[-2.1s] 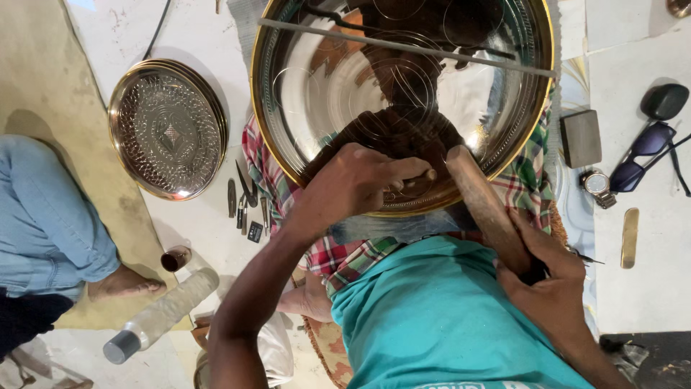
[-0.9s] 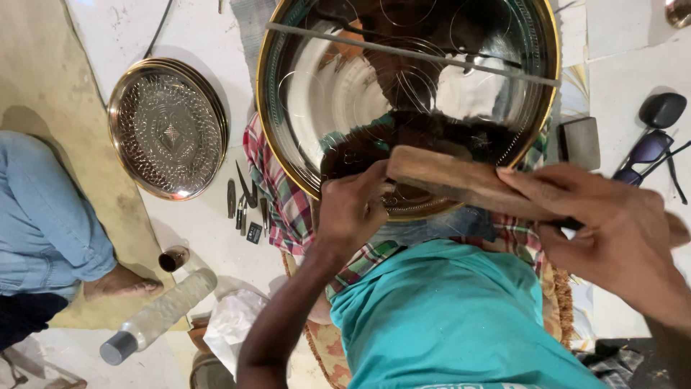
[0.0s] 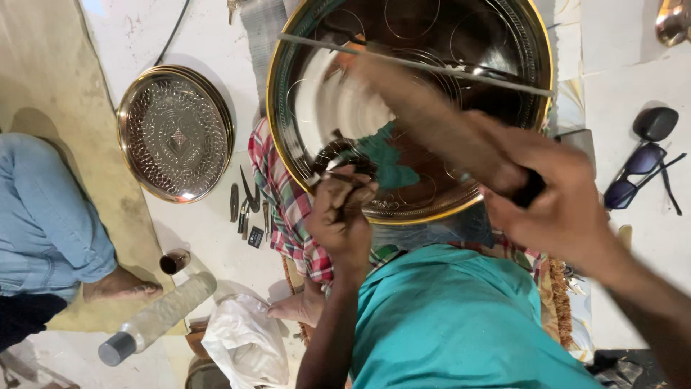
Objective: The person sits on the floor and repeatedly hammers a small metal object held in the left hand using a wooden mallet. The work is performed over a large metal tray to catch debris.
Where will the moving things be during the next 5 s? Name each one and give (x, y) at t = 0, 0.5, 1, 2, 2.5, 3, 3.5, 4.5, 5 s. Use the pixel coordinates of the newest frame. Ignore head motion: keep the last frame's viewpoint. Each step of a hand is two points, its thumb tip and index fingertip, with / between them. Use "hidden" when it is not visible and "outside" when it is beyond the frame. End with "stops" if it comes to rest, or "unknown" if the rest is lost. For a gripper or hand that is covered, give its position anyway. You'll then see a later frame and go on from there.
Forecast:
wooden mallet: (448, 128) (529, 170) (409, 113) (531, 154) (505, 187) (464, 136) (421, 130) (411, 142) (488, 158)
small metal chisel: (348, 179) (388, 153) (395, 149) (444, 157) (394, 135) (395, 147) (388, 159) (406, 152) (416, 148)
left hand: (360, 182)/(358, 181) (383, 157)/(389, 144) (381, 166)/(390, 137) (402, 164)/(440, 151) (385, 145)/(401, 126) (379, 168)/(392, 135) (387, 176)/(388, 144) (383, 170)/(385, 159) (383, 174)/(412, 135)
right hand: (473, 195)/(456, 109) (504, 230)/(532, 186) (493, 184)/(463, 111) (503, 224)/(528, 166) (492, 245)/(525, 198) (512, 205)/(513, 137) (518, 171)/(466, 103) (516, 170)/(436, 123) (503, 228)/(517, 167)

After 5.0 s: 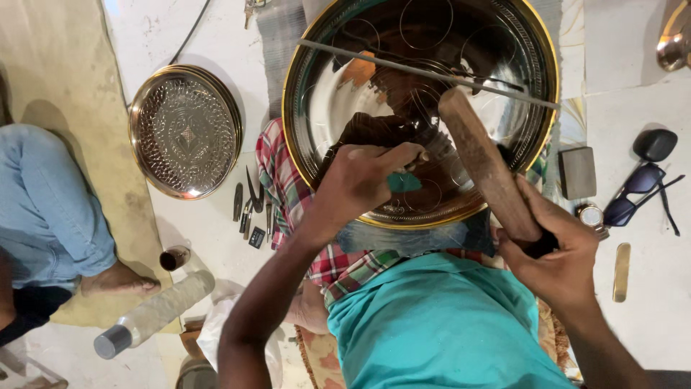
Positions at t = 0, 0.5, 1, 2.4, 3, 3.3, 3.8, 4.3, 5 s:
wooden mallet: (491, 171) (507, 168) (414, 134) (447, 164) (532, 195) (485, 215) (531, 179) (434, 153) (410, 139)
small metal chisel: (421, 157) (426, 161) (386, 168) hidden (431, 168) (443, 192) (434, 163) (392, 177) (390, 169)
left hand: (388, 180)/(418, 143) (392, 175)/(424, 155) (384, 187)/(378, 152) (386, 183)/(405, 159) (392, 183)/(434, 166) (412, 180)/(455, 180) (396, 173)/(430, 157) (391, 187)/(388, 144) (383, 183)/(387, 153)
right hand: (504, 240)/(519, 180) (512, 222)/(529, 168) (512, 194)/(465, 126) (499, 219)/(490, 156) (501, 249)/(533, 202) (489, 269)/(513, 228) (523, 239)/(550, 190) (526, 193)/(476, 141) (493, 192)/(450, 124)

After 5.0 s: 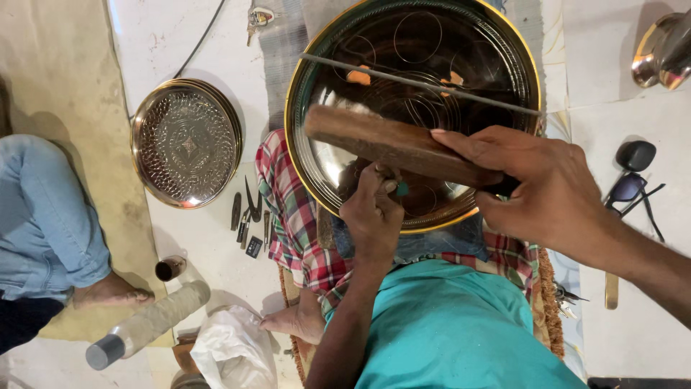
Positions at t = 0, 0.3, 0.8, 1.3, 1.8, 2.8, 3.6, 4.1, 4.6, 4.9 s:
wooden mallet: (405, 147) (406, 156) (448, 175) (526, 237) (497, 254) (614, 168) (570, 173) (479, 179) (425, 181) (435, 151)
small metal chisel: (385, 178) (387, 185) (414, 184) (442, 184) (448, 203) (313, 154) (368, 174) (391, 193) (390, 209) (398, 187)
left hand: (379, 192)/(383, 162) (378, 192)/(381, 161) (387, 188)/(406, 170) (392, 185)/(444, 178) (425, 195)/(440, 198) (325, 155)/(309, 142) (384, 184)/(377, 166) (385, 209)/(389, 184) (387, 213)/(390, 190) (390, 210)/(395, 175)
right hand: (485, 198)/(442, 132) (488, 192)/(448, 142) (516, 225)/(503, 159) (507, 276)/(530, 238) (501, 289)/(529, 263) (543, 165)/(579, 158) (512, 215)/(527, 208) (514, 239)/(513, 173) (508, 215)/(438, 157) (503, 204)/(468, 125)

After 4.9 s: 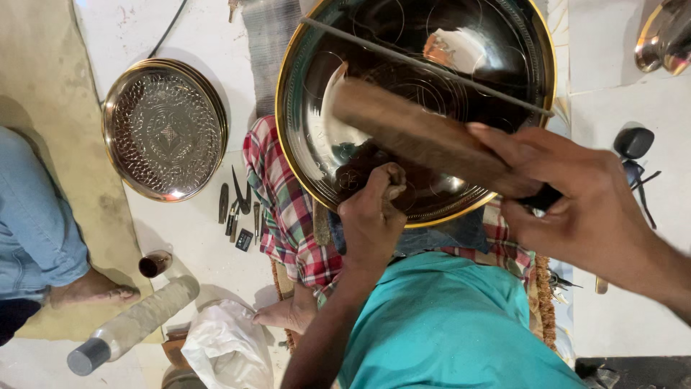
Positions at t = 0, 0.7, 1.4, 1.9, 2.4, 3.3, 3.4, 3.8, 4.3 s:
wooden mallet: (437, 140) (498, 244) (483, 204) (440, 129) (523, 208) (507, 220) (502, 201) (485, 174) (431, 165)
small metal chisel: (394, 177) (445, 195) (411, 177) (359, 174) (444, 172) (442, 182) (441, 179) (423, 171) (391, 184)
left hand: (386, 200)/(391, 165) (417, 189)/(451, 189) (397, 200)/(429, 170) (375, 182)/(372, 173) (398, 178)/(447, 161) (405, 176)/(451, 175) (399, 176)/(448, 172) (395, 184)/(427, 159) (383, 200)/(398, 163)
right hand: (507, 197)/(473, 113) (500, 293)/(522, 250) (523, 259)/(523, 201) (490, 206)/(469, 114) (496, 265)/(535, 226) (493, 255)/(528, 223) (499, 253)/(530, 216) (510, 236)/(533, 182) (515, 216)/(478, 157)

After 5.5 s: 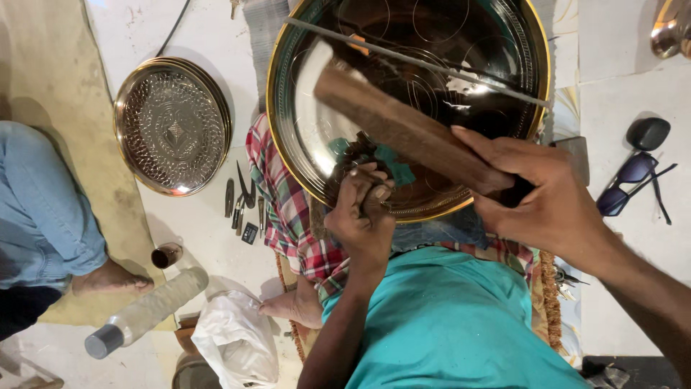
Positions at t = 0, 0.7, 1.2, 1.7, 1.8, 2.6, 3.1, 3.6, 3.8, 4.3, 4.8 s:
wooden mallet: (416, 134) (362, 153) (369, 129) (441, 168) (511, 156) (502, 216) (489, 210) (485, 161) (451, 137) (373, 156) (379, 151)
small metal chisel: (370, 177) (379, 185) (381, 178) (402, 186) (425, 177) (440, 178) (432, 177) (415, 170) (393, 175) (372, 188) (364, 178)
left hand: (372, 190)/(377, 183) (377, 196)/(377, 180) (378, 197)/(384, 177) (389, 203)/(414, 168) (394, 199)/(425, 174) (389, 182)/(447, 169) (412, 185)/(456, 170) (385, 198)/(412, 161) (383, 200)/(393, 162) (387, 203)/(371, 182) (377, 182)/(367, 166)
right hand: (484, 199)/(462, 132) (469, 171)/(389, 134) (475, 179)/(415, 106) (501, 230)/(490, 169) (510, 226)/(545, 156) (494, 264)/(525, 229) (501, 260)/(520, 221) (508, 239)/(535, 189) (514, 207)/(496, 137) (485, 189)/(398, 129) (478, 192)/(413, 121)

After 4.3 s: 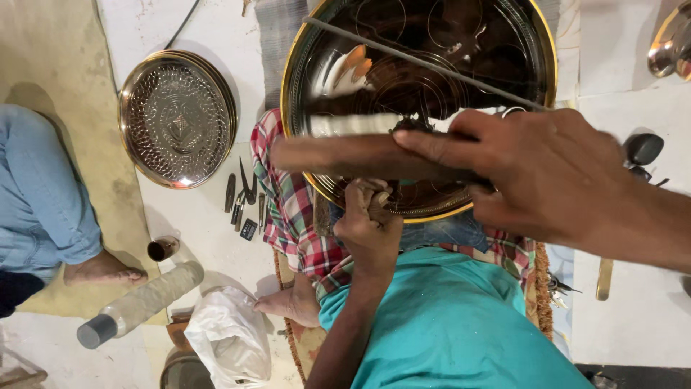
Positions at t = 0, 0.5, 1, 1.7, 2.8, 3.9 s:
wooden mallet: (378, 157) (383, 152) (407, 147) (364, 146) (485, 164) (485, 215)
small metal chisel: (374, 189) (366, 179) (390, 180) (389, 184) (435, 175) (451, 184)
left hand: (388, 205)/(372, 184) (378, 183)/(370, 167) (389, 193)/(387, 167) (391, 199)/(388, 170) (406, 194)/(439, 172) (402, 180)/(456, 176)
right hand: (486, 193)/(403, 131) (478, 196)/(418, 124) (493, 202)/(450, 130) (479, 188)/(409, 122) (500, 225)/(527, 163) (479, 268)/(510, 232)

